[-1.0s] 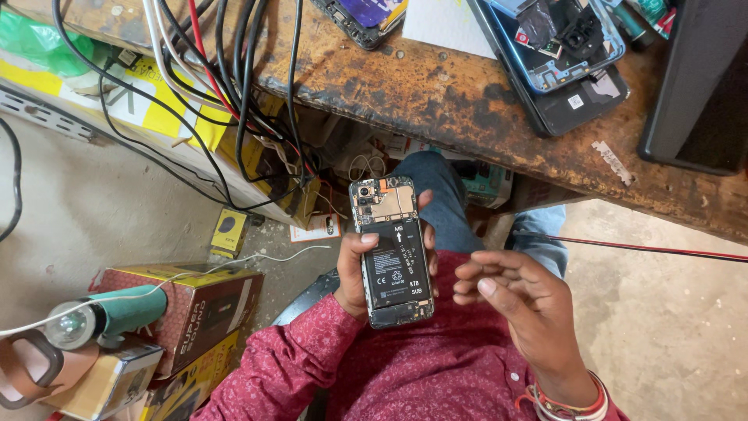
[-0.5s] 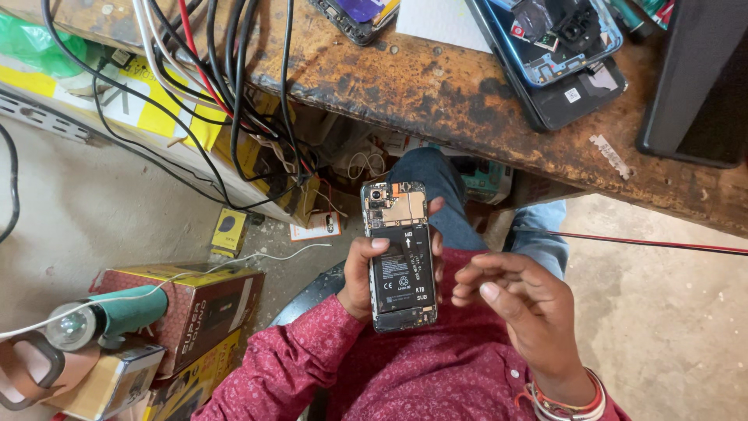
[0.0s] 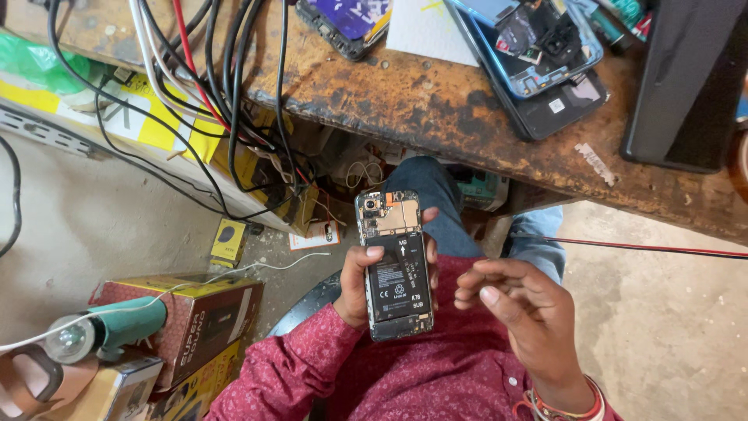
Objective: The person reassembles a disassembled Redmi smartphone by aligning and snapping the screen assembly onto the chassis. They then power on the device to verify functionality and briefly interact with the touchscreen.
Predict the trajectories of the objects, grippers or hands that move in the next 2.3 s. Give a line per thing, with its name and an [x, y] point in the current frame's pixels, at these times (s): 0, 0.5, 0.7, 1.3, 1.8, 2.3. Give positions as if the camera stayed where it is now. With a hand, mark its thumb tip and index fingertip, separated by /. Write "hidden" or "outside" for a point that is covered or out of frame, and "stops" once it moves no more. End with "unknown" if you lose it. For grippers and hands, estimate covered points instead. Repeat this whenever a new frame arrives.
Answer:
opened smartphone with exposed battery: [394, 264] [394, 235] [378, 159] [394, 107] [383, 112] [385, 110]
gold precision screwdriver: hidden outside outside outside [744, 162] [570, 226]
left hand: [374, 250]/[432, 211] [358, 219]/[420, 145] [316, 143]/[408, 114] [289, 94]/[434, 40] [289, 115]/[419, 55] [288, 115]/[421, 58]
right hand: [491, 293]/[481, 267] [621, 273]/[617, 257] outside outside [734, 183]/[698, 178] [617, 219]/[592, 207]

